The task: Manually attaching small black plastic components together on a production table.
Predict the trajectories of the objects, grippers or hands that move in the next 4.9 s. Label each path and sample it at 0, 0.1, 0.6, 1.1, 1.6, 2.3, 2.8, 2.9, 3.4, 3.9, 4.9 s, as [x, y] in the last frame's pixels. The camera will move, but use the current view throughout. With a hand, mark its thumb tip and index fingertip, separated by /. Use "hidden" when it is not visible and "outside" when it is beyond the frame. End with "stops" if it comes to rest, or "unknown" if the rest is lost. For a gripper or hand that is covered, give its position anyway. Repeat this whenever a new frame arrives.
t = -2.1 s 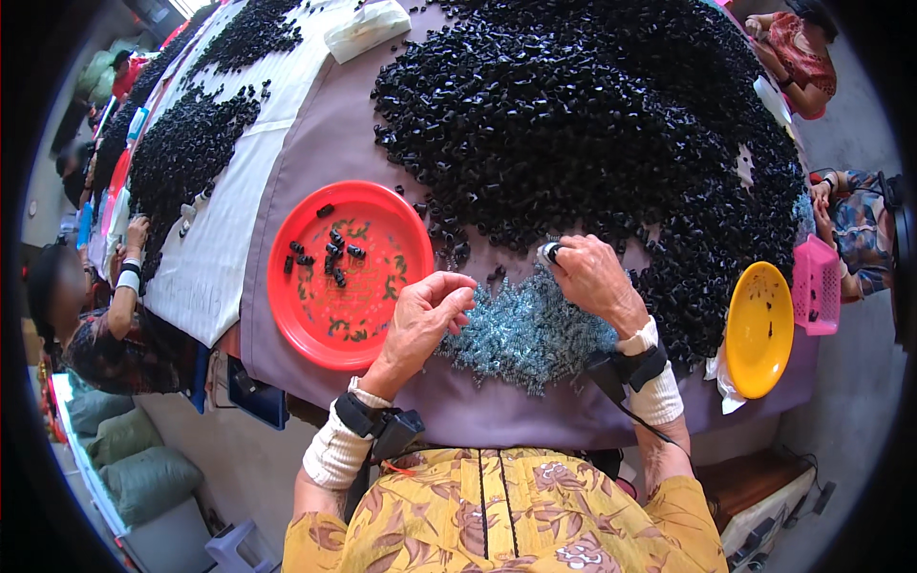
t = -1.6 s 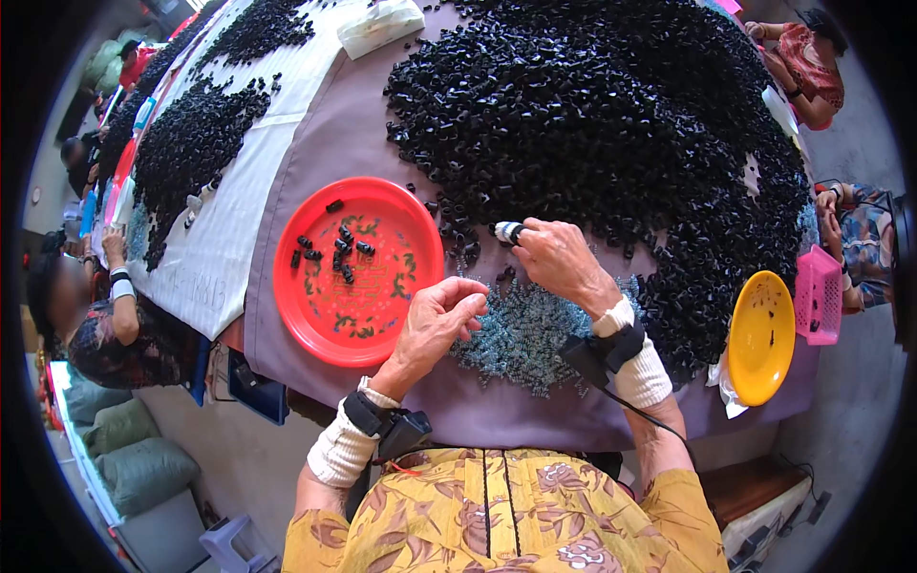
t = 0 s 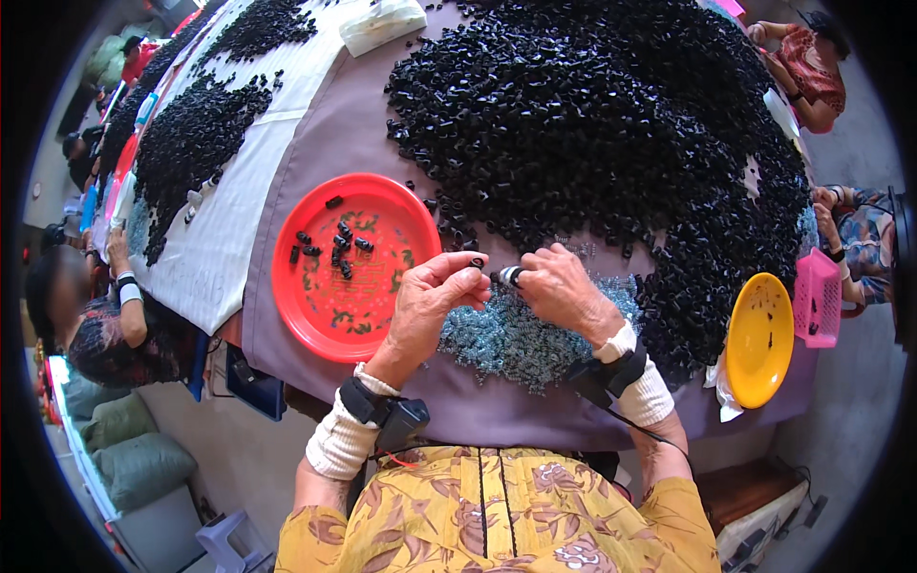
black plastic socket piece: [477, 262] [474, 264] [486, 280] [515, 272] [495, 277] [511, 283] [511, 325] [499, 311] [468, 282] [489, 266] [495, 268]
left hand: [467, 267]/[477, 256] [468, 270]/[478, 258] [481, 287]/[489, 280] [521, 282]/[526, 270] [502, 286]/[507, 274] [513, 297]/[516, 280] [508, 334]/[515, 317] [495, 323]/[502, 307] [470, 290]/[472, 279] [490, 274]/[496, 264] [498, 276]/[501, 261]
right hand: [526, 283]/[528, 284] [522, 292]/[520, 293] [541, 285]/[550, 283] [533, 293]/[551, 292] [532, 284]/[533, 278] [523, 286]/[528, 280] [522, 328]/[534, 318] [525, 298]/[535, 292] [503, 278]/[499, 279] [504, 276]/[501, 264] [515, 275]/[512, 267]

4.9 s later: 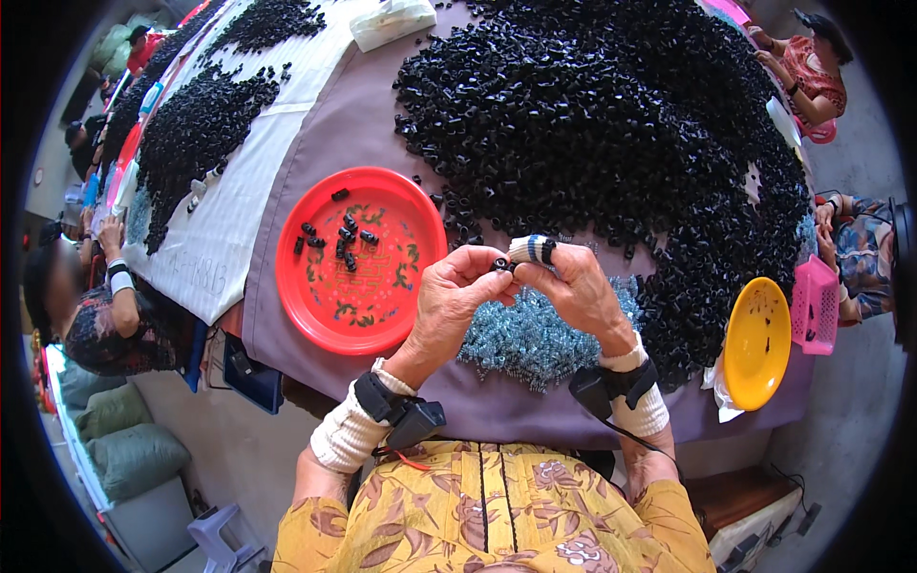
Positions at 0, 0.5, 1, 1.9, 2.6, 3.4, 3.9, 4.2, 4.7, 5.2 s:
right hand: [519, 271]/[517, 263] [518, 269]/[527, 254] [524, 271]/[530, 261] [532, 282]/[529, 277] [532, 282]/[530, 278] [517, 270]/[529, 275] [525, 268]/[530, 265] [516, 274]/[520, 260] [528, 281]/[534, 277] [515, 279]/[530, 267]

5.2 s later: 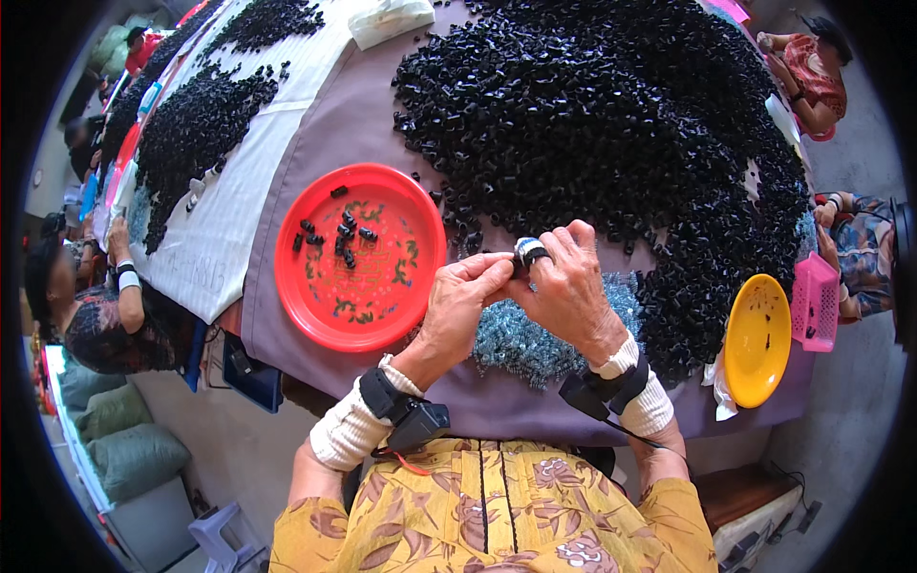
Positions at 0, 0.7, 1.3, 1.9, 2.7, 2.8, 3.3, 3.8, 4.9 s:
black plastic socket piece: [516, 266] [519, 273] [519, 279] [458, 259] [386, 237] [343, 230] [369, 233] stops
black plastic cap piece: [520, 269] [523, 276] [523, 282] [460, 258] [386, 231] [342, 226] [369, 227] stops
left hand: [504, 265]/[515, 259] [508, 273]/[523, 275] [506, 276]/[519, 288] [512, 283]/[523, 295] [378, 238]/[398, 239] [343, 234]/[365, 243] [461, 247]/[465, 240] [489, 229]/[489, 213] [498, 238]/[490, 221]
right hand: [514, 275]/[529, 263] [515, 280]/[536, 274] [515, 287]/[533, 278] [511, 300]/[530, 288] [551, 260]/[570, 256] [550, 257]/[565, 256] [543, 241]/[554, 239] [535, 254]/[543, 251] [529, 271]/[533, 273]

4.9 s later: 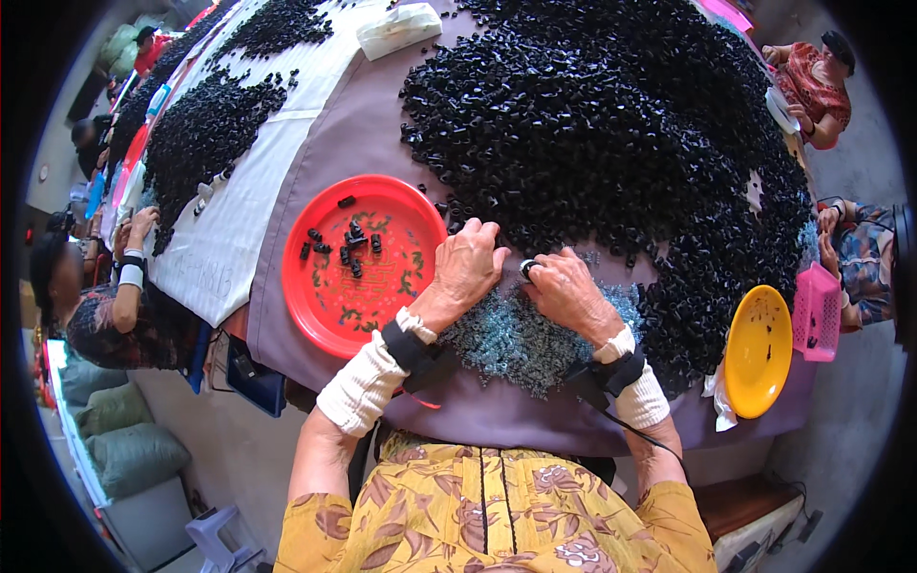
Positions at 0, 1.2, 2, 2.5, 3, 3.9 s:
black plastic socket piece: hidden [479, 269] [493, 282] [505, 302] [489, 304] [501, 267]
black plastic cap piece: hidden hidden hidden [486, 270] [486, 270] [514, 269]
left hand: [502, 250]/[494, 232] [480, 276]/[483, 258] [493, 290]/[495, 274] [501, 310]/[508, 293] [487, 317]/[493, 302] [500, 273]/[508, 261]
right hand: [532, 283]/[536, 284] [524, 279]/[524, 281] [527, 279]/[532, 279] [519, 304]/[529, 301] [506, 284]/[513, 279] [518, 279]/[524, 265]

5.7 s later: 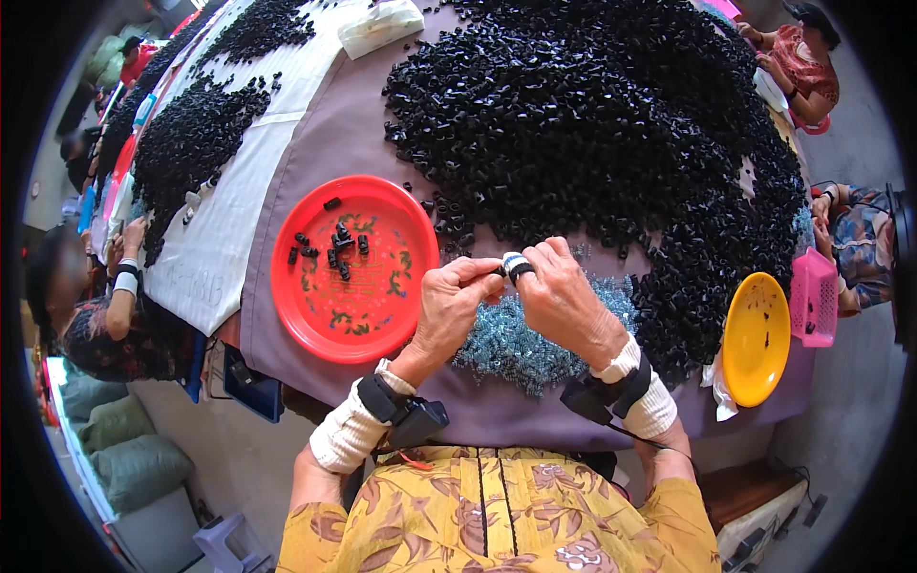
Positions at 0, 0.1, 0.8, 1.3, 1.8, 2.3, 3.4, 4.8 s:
black plastic socket piece: [500, 271] [504, 268] [508, 269] [506, 277] [499, 279] [340, 239] stops
black plastic cap piece: [504, 269] [508, 269] [513, 272] [512, 274] [505, 285] [344, 235] stops
left hand: [497, 277]/[505, 263] [498, 269]/[506, 260] [495, 270]/[512, 267] [492, 267]/[511, 282] [488, 283]/[503, 285] [400, 244]/[410, 252] [463, 251]/[469, 242] [472, 285]/[473, 273]
right hand: [524, 287]/[524, 278] [518, 283]/[522, 271] [509, 280]/[523, 267] [504, 286]/[522, 278] [502, 291]/[517, 278] [545, 252]/[562, 254] [548, 269]/[551, 270] [523, 265]/[526, 265]

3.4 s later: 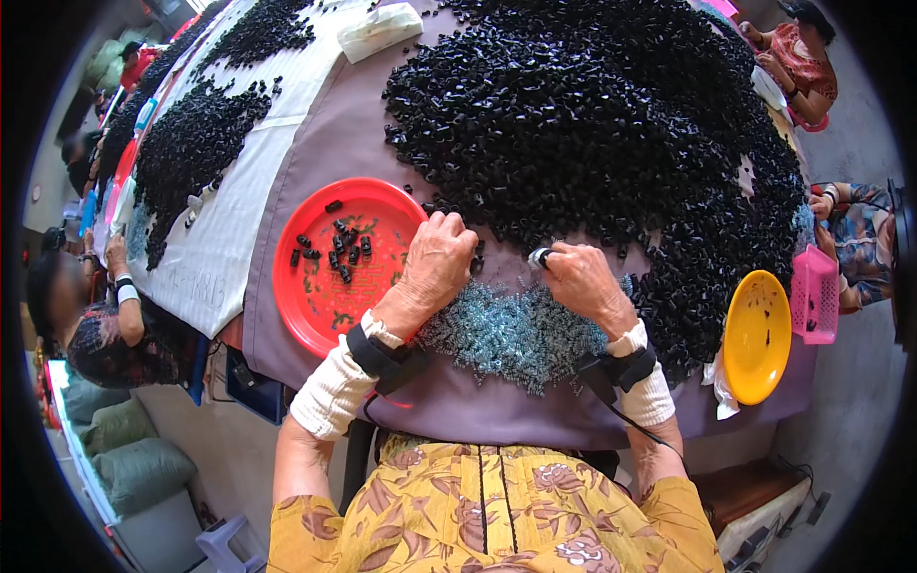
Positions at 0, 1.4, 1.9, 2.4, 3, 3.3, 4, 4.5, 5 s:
black plastic socket piece: hidden [475, 279] [478, 274] [495, 272] [500, 285] [505, 296] [445, 269] [459, 264] [490, 281]
left hand: [464, 252]/[470, 243] [473, 285]/[474, 273] [477, 282]/[478, 269] [498, 279]/[499, 269] [498, 294]/[502, 275] [502, 305]/[506, 285] [447, 277]/[448, 261] [457, 274]/[460, 260] [490, 288]/[497, 277]
right hand: [549, 269]/[552, 270] [524, 265]/[527, 265] [531, 271]/[544, 272] [512, 282]/[522, 278] [516, 290]/[530, 290] [518, 295]/[535, 297] [501, 247]/[510, 248] [496, 258]/[505, 254] [497, 305]/[519, 297]

